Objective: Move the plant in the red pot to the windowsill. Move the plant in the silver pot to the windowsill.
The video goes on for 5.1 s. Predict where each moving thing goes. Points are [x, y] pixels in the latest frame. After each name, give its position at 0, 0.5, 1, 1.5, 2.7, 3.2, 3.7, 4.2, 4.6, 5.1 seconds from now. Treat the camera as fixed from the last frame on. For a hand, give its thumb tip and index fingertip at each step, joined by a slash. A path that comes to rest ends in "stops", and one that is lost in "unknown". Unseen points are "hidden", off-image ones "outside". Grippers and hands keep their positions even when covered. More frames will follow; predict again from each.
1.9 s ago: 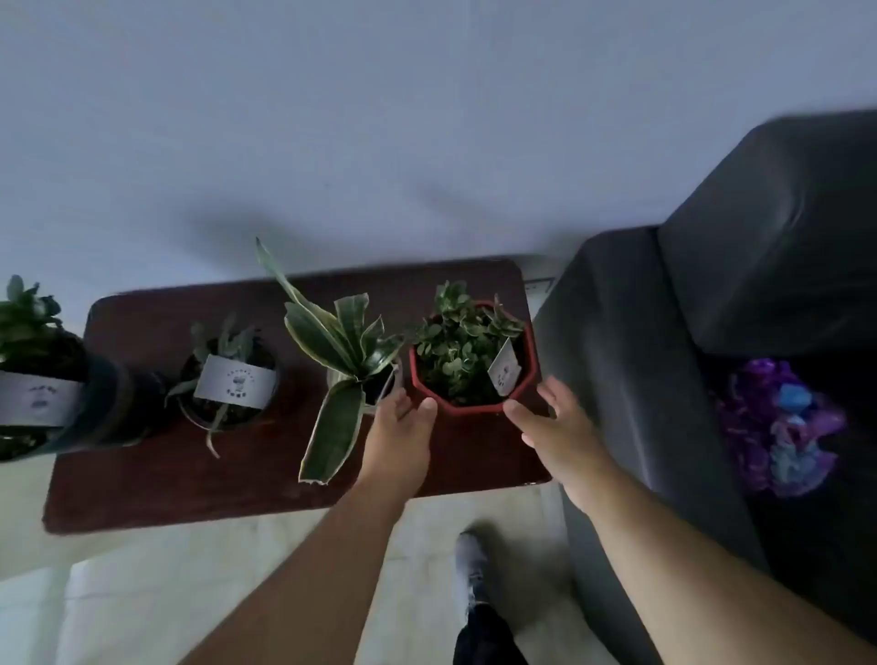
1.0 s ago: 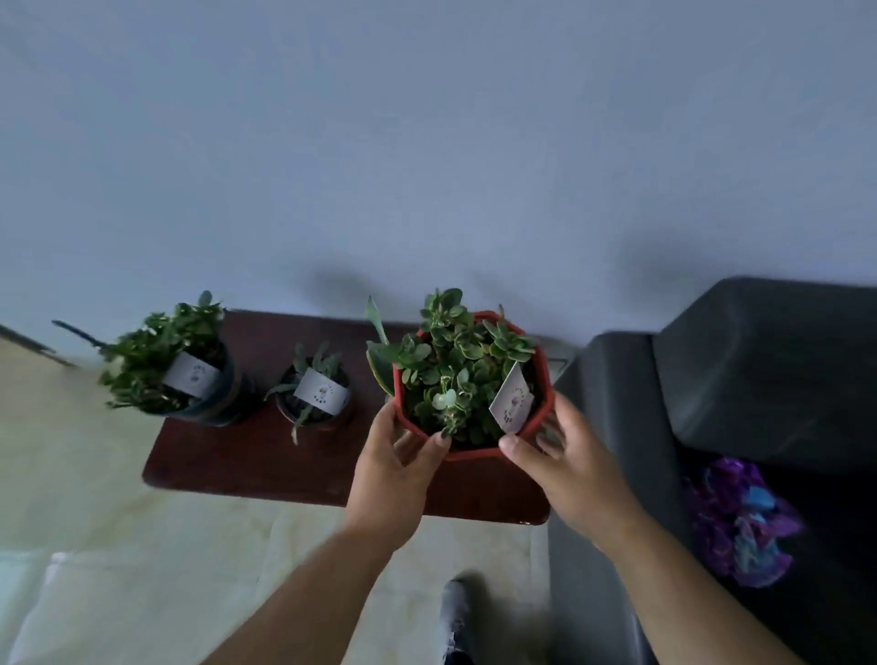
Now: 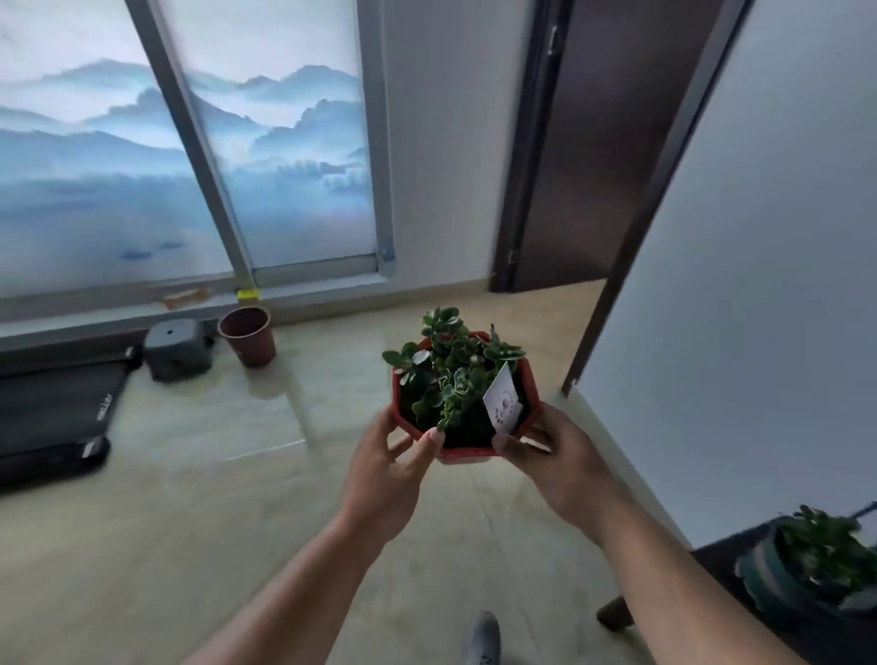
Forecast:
leafy succulent in red octagonal pot: [463, 392] [372, 259] [289, 198] [275, 166] [249, 188] [262, 241] [265, 256] [265, 244] [265, 244] hidden
left hand: [443, 433]/[427, 401] [362, 292]/[352, 280] [289, 230]/[281, 217] [273, 193]/[267, 188] [253, 217]/[246, 211] [267, 264]/[260, 260] [271, 281]/[264, 278] [266, 271]/[255, 274] [263, 204]/[259, 203] [267, 110]/[269, 103]
right hand: [497, 438]/[502, 412] [393, 295]/[399, 284] [313, 225]/[325, 227] [293, 191]/[300, 190] [267, 213]/[271, 210] [278, 260]/[282, 260] [282, 276]/[283, 272] [283, 263]/[294, 264] [280, 194]/[289, 197] [282, 105]/[304, 118]

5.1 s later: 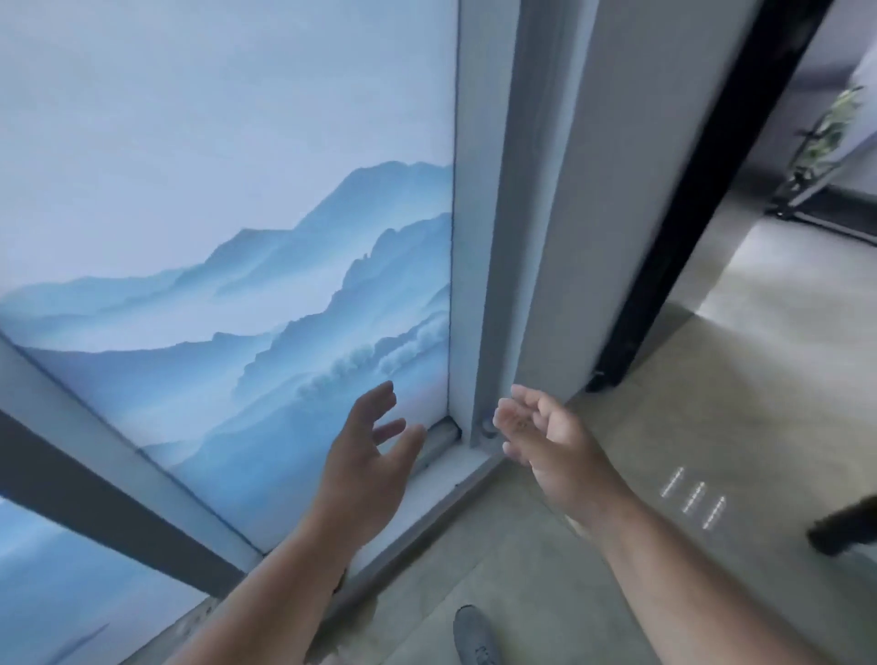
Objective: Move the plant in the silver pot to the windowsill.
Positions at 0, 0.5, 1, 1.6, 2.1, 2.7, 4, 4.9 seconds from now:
left hand: [418, 421]/[392, 377] outside unknown
right hand: [496, 406]/[510, 383] outside unknown

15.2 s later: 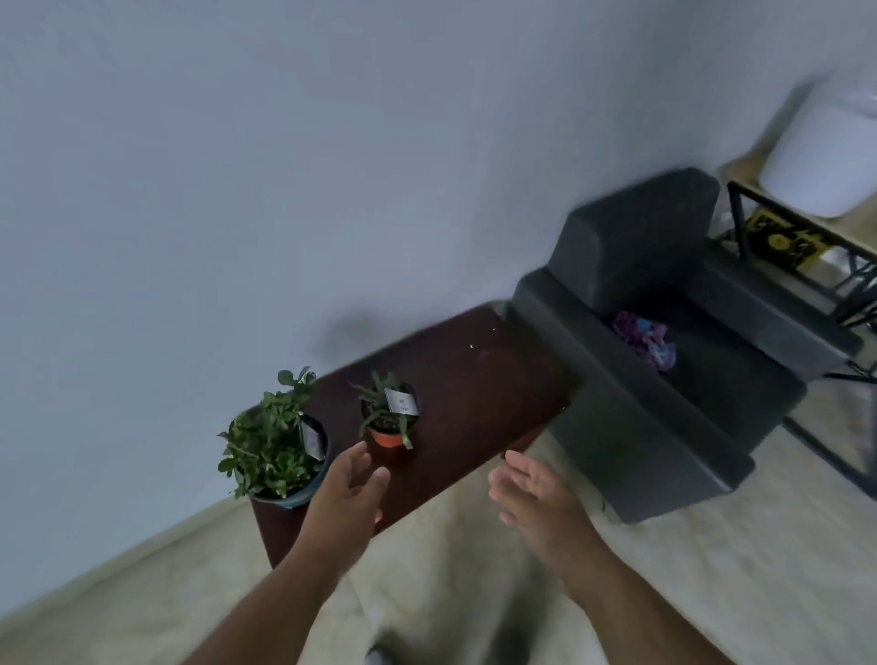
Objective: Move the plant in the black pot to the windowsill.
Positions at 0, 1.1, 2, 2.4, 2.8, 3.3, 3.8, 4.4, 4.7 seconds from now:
small cactus in black-rimmed orange pot: [389, 414] [390, 414] [256, 320] outside hidden hidden hidden hidden hidden
left hand: [381, 473]/[364, 440] [386, 433]/[368, 410] [270, 372]/[205, 324] unknown
right hand: [492, 474]/[505, 450] [413, 422]/[413, 399] [328, 318]/[289, 288] outside unknown

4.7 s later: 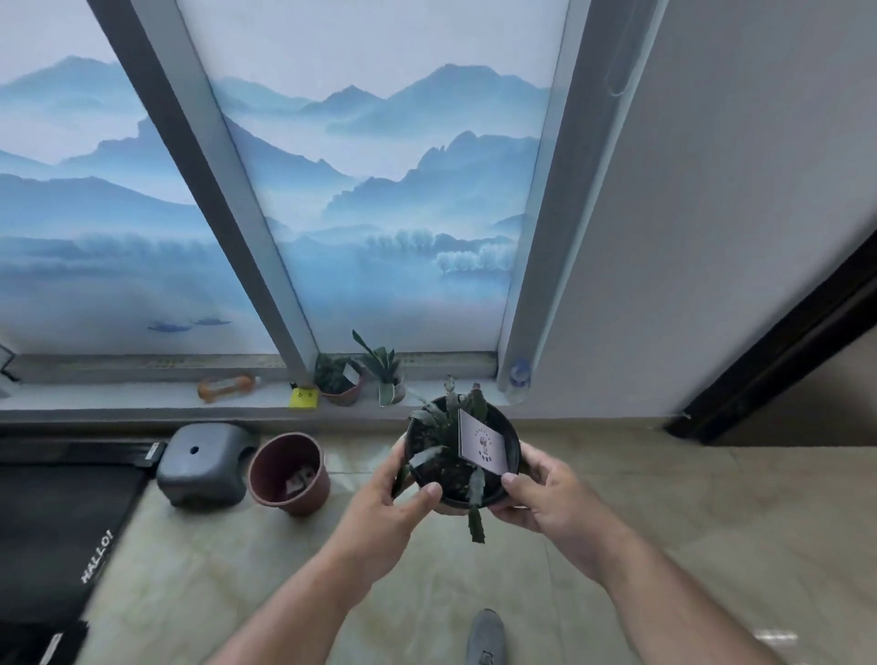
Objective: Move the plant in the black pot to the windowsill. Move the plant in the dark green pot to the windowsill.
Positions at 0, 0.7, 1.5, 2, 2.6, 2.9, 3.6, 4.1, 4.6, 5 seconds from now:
small cactus in black-rimmed orange pot: [462, 451] [437, 322] [435, 362] [432, 374] [430, 354] [430, 354] hidden hidden hidden hidden
left hand: [437, 494]/[427, 434] [422, 343]/[418, 313] [426, 376]/[423, 362] [423, 391]/[422, 376] [418, 335]/[408, 329] [409, 254]/[399, 241] [620, 262]/[654, 220] unknown
right hand: [503, 484]/[483, 450] [463, 346]/[452, 330] [451, 376]/[446, 367] [448, 387]/[443, 377] [455, 340]/[461, 339] [462, 266]/[471, 265] [683, 325]/[735, 329] unknown

